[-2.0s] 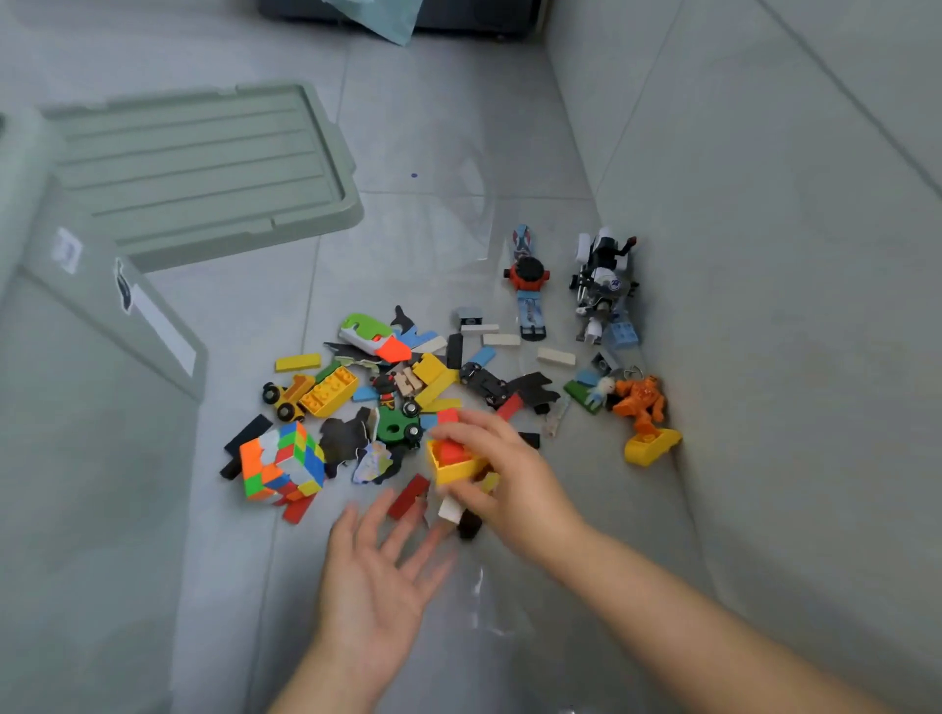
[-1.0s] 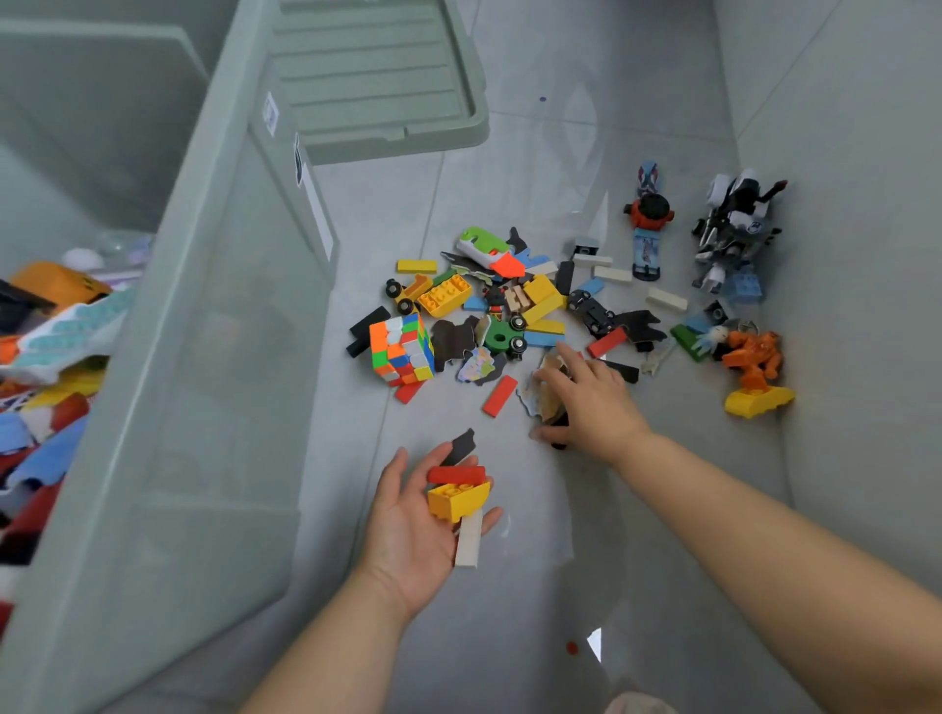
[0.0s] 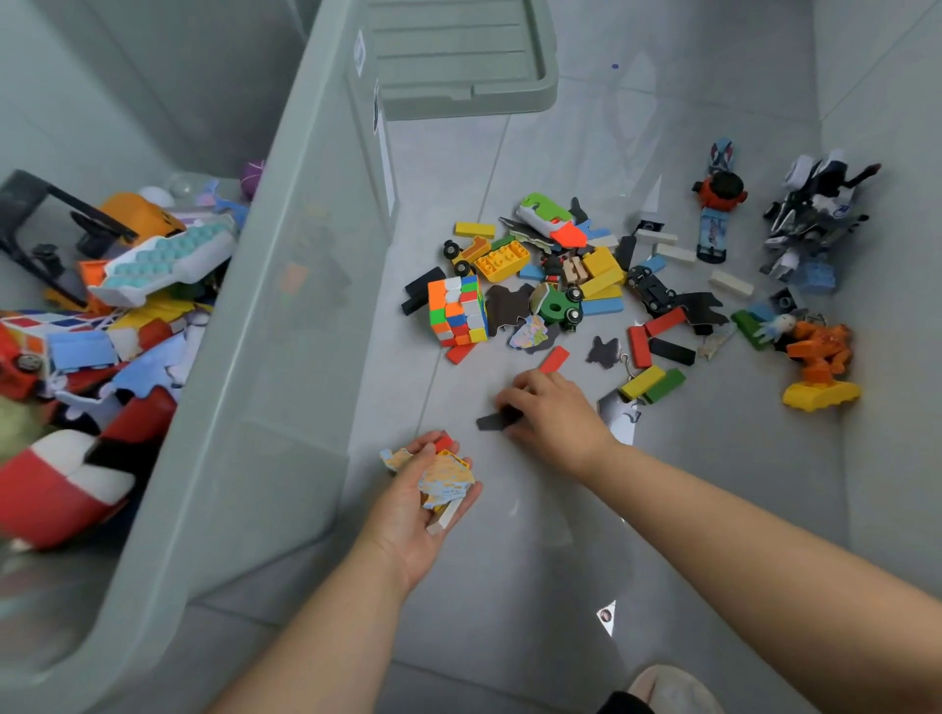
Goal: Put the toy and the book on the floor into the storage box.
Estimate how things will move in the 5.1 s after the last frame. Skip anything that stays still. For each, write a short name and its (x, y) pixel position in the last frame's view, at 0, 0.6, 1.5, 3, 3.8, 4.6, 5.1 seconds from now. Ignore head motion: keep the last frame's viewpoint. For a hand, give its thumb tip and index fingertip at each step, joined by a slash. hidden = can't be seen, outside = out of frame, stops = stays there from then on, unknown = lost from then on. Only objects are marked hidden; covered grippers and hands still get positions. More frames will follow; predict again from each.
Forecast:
red domino: (443, 443) (469, 431) (512, 421) (517, 414) hidden hidden hidden
white domino: (446, 514) (471, 505) (506, 494) (506, 491) hidden hidden hidden
tan picture puzzle piece: (439, 477) (452, 457) (469, 425) (466, 415) (421, 244) (164, 327) (164, 327)
small dark puzzle piece: (499, 420) (467, 480) (498, 476) hidden hidden hidden hidden
red domino: (553, 361) (553, 361) (503, 464) (462, 435) (456, 306) hidden hidden
yellow domino: (642, 383) (642, 383) (642, 383) (492, 456) (481, 272) hidden hidden
green domino: (664, 386) (664, 386) (663, 382) (529, 449) (501, 265) hidden hidden
left hand: (441, 443)/(449, 432) (466, 428)/(471, 426) (508, 416)/(511, 417) (529, 412)/(521, 411) (517, 199)/(471, 173) (202, 120)/(94, 27) (648, 393)/(593, 347)
right hand: (507, 419)/(498, 390) (532, 377)/(527, 374) (626, 372)/(671, 354) (521, 457)/(539, 412) (512, 265)/(446, 164) (185, 160)/(146, 158) (667, 380)/(698, 326)

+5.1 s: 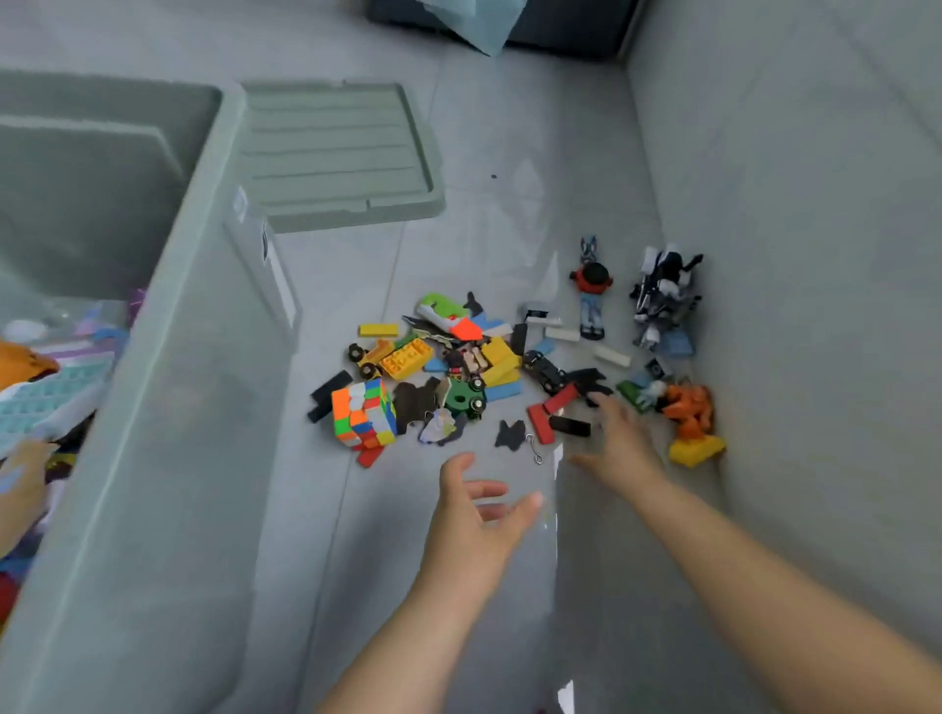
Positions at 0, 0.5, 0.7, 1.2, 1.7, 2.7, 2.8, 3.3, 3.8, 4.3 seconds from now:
black domino: (570, 425) (470, 505) (463, 502) (469, 499) (462, 501) hidden hidden hidden hidden hidden
red domino: (540, 424) (540, 424) (537, 416) (462, 501) (460, 505) hidden hidden hidden hidden hidden
red domino: (559, 397) (559, 397) (559, 397) (556, 403) (447, 511) hidden hidden hidden hidden hidden
black toy car: (542, 371) (542, 371) (542, 371) (542, 371) (542, 371) (458, 499) (465, 499) (453, 507) (436, 521) (441, 528)
large dark puzzle piece: (586, 381) (586, 381) (586, 381) (586, 381) (585, 388) (584, 403) (568, 408) (464, 503) (448, 518) (448, 529)
black domino: hidden hidden hidden hidden hidden (589, 435) (558, 444) (524, 599) stops
triangular metal wire puzzle: hidden hidden hidden hidden hidden (562, 419) (562, 419) (562, 419) (560, 434) (558, 450)
left hand: (537, 489)/(487, 447) (472, 450)/(477, 442) (440, 455)/(473, 451) (459, 463)/(472, 450) (442, 461)/(465, 449) (430, 445)/(469, 434) (429, 446)/(474, 436) (453, 461)/(475, 444) (442, 474)/(452, 458) (443, 475)/(459, 479)
right hand: (570, 456)/(589, 401) (495, 458)/(508, 444) (530, 422)/(544, 409) (574, 407)/(564, 386) (525, 393)/(551, 358) (582, 405)/(572, 398) (558, 413)/(546, 404) (558, 430)/(570, 401) (535, 455)/(545, 436) (545, 454)/(560, 455)

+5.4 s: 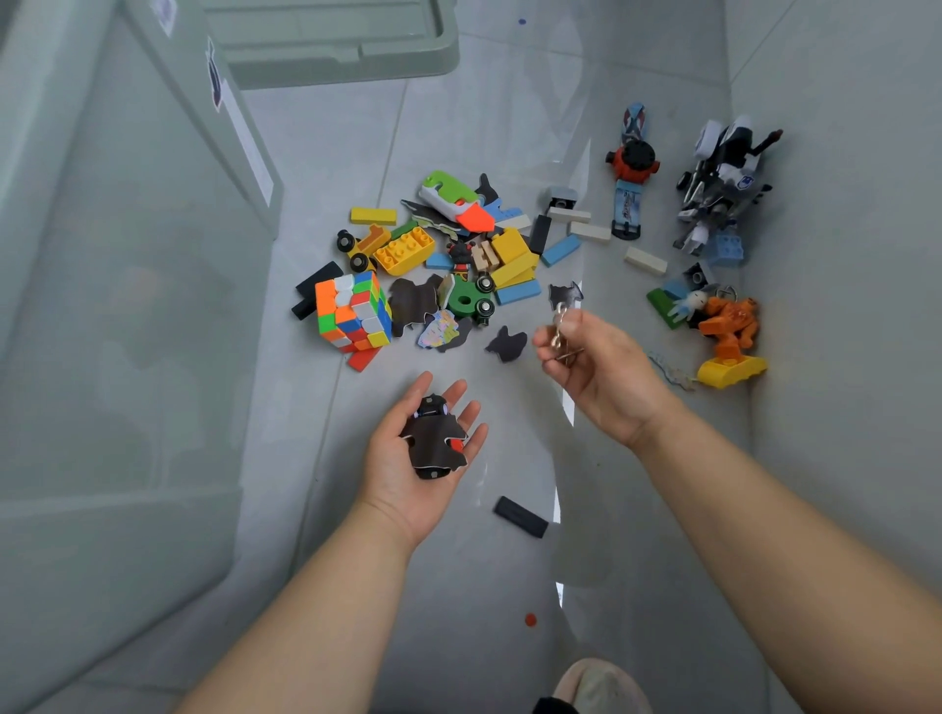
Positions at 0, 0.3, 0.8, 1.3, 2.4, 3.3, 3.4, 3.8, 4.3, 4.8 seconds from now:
large dark puzzle piece: (434, 439) (438, 440) (443, 434) (452, 434) outside hidden hidden hidden hidden hidden
black domino: (520, 515) (520, 515) (520, 515) (520, 515) hidden (518, 498) (522, 472) (545, 453) hidden hidden
looped metal wire puzzle: (559, 327) (543, 376) (584, 357) (606, 340) hidden hidden hidden hidden hidden hidden
small dark animal-shaped puzzle piece: (506, 345) (505, 345) (588, 302) hidden hidden hidden hidden hidden hidden hidden
yellow curved building block: (730, 369) (730, 369) (730, 369) (730, 369) (730, 369) (730, 369) (730, 369) (719, 373) (532, 445) (511, 429)
thin gray puzzle piece: (671, 374) (671, 374) (671, 374) (671, 374) (671, 374) (671, 374) (671, 374) (671, 374) (671, 374) (578, 375)
left hand: (429, 384)/(450, 375) (433, 384)/(454, 370) (438, 377)/(457, 364) (445, 377)/(464, 361) unknown
right hand: (555, 321)/(549, 326) (510, 322)/(531, 332) (591, 302)/(582, 311) (589, 266)/(590, 290) unknown

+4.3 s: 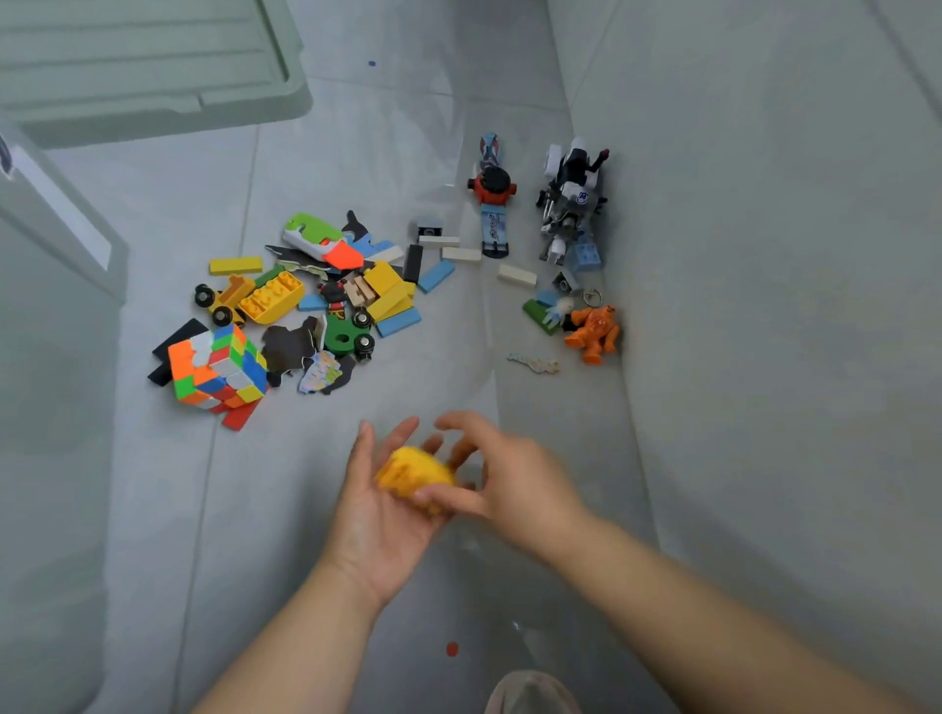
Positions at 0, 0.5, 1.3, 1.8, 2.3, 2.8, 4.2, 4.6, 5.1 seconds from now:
yellow curved building block: (414, 476) (398, 462) (422, 442) (432, 441) (440, 451) (400, 462) hidden hidden hidden
thin gray puzzle piece: (534, 364) (461, 395) (392, 449) (371, 425) (378, 433) (315, 460) hidden hidden hidden
orange monster figure: (593, 333) (593, 333) (510, 379) (404, 457) (412, 464) (365, 478) hidden hidden hidden
green domino: (540, 315) (540, 315) (540, 315) (537, 313) (518, 350) (509, 363) hidden hidden hidden
blue domino: (548, 297) (548, 297) (548, 297) (548, 297) (529, 340) (524, 354) hidden hidden hidden
small black square tile: (564, 283) (564, 283) (564, 283) (564, 283) (535, 330) (565, 338) hidden hidden hidden
long black scalloped puzzle piece: hidden hidden (550, 397) (550, 397) (550, 397) (550, 397) (550, 397) (550, 397) (506, 376)
left hand: (380, 421)/(429, 417) (327, 420)/(395, 406) (333, 392)/(415, 376) (363, 401)/(412, 379) (365, 407)/(419, 387) (306, 429)/(363, 397) unknown
right hand: (415, 488)/(428, 422) (466, 411)/(469, 403) (482, 390)/(499, 339) (534, 311)/(578, 259) (510, 363)/(520, 329) (535, 337)/(531, 318) unknown

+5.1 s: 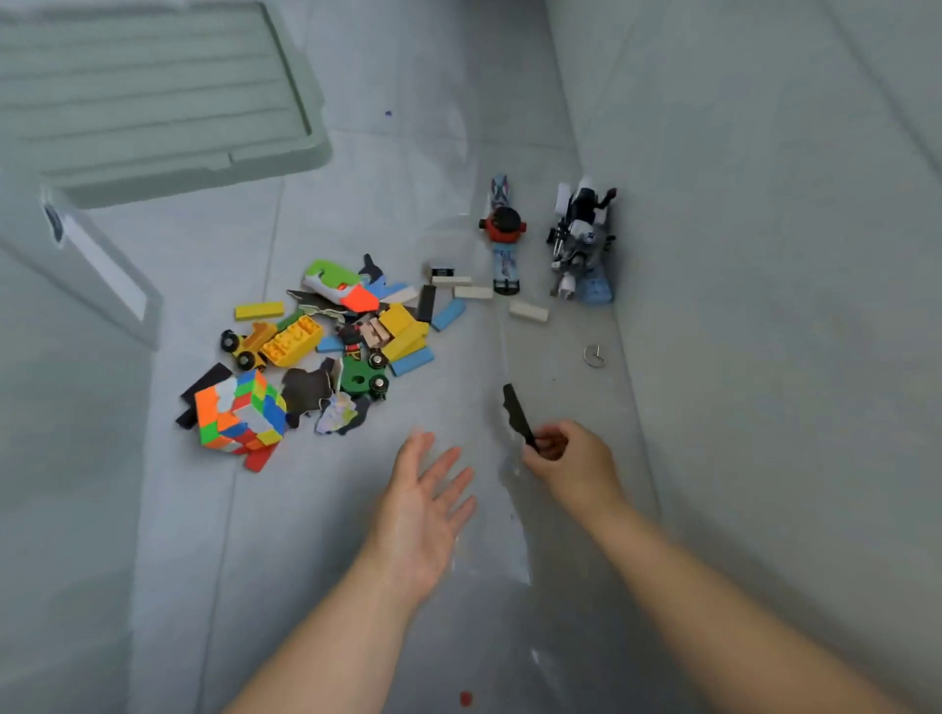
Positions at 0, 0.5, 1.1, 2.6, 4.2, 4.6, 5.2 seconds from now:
long black scalloped puzzle piece: (518, 415) (426, 411) (356, 460) (408, 419) hidden hidden hidden
metal ring puzzle: (595, 355) (554, 369) (427, 444) hidden hidden hidden hidden
black and white toy motorcycle: (580, 237) (580, 237) (580, 237) (426, 393) hidden hidden hidden
red and blue toy watch: (503, 224) (503, 224) (503, 224) (503, 224) hidden outside hidden
left hand: (423, 429)/(446, 423) (393, 385)/(443, 382) (339, 430)/(373, 427) (448, 413)/(450, 401) unknown
right hand: (520, 455)/(527, 446) (553, 372)/(548, 361) (410, 474)/(410, 427) (444, 436)/(449, 411) unknown

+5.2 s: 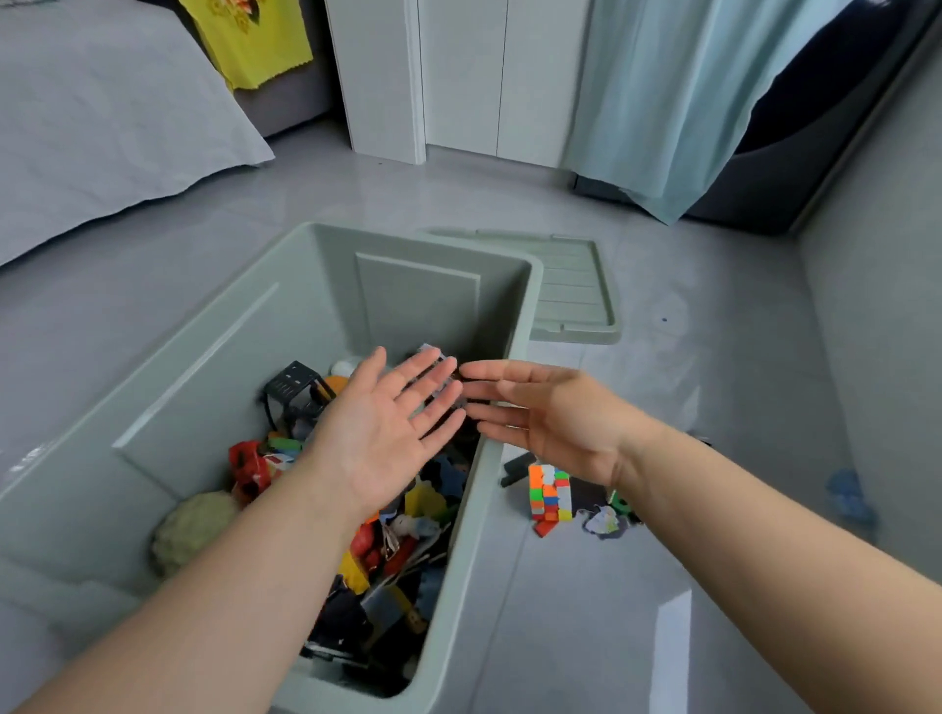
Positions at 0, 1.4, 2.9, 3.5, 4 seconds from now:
blue domino: hidden (673, 502) (635, 591) (639, 599) (634, 601)
pair of yellow dominoes: hidden (669, 488) (625, 569) (632, 582) (623, 566)
blue domino: hidden hidden (694, 483) (612, 605) (599, 599)
white domino: (724, 469) (724, 469) (724, 469) (724, 469) (615, 578)
left hand: (391, 351)/(442, 353) (620, 526)/(640, 528) (618, 537)/(638, 528) (633, 543)/(645, 541) (600, 540)/(630, 536)
right hand: (495, 390)/(462, 375) (677, 508)/(683, 467) (718, 492)/(705, 466) (699, 498)/(709, 479) (642, 575)/(638, 558)

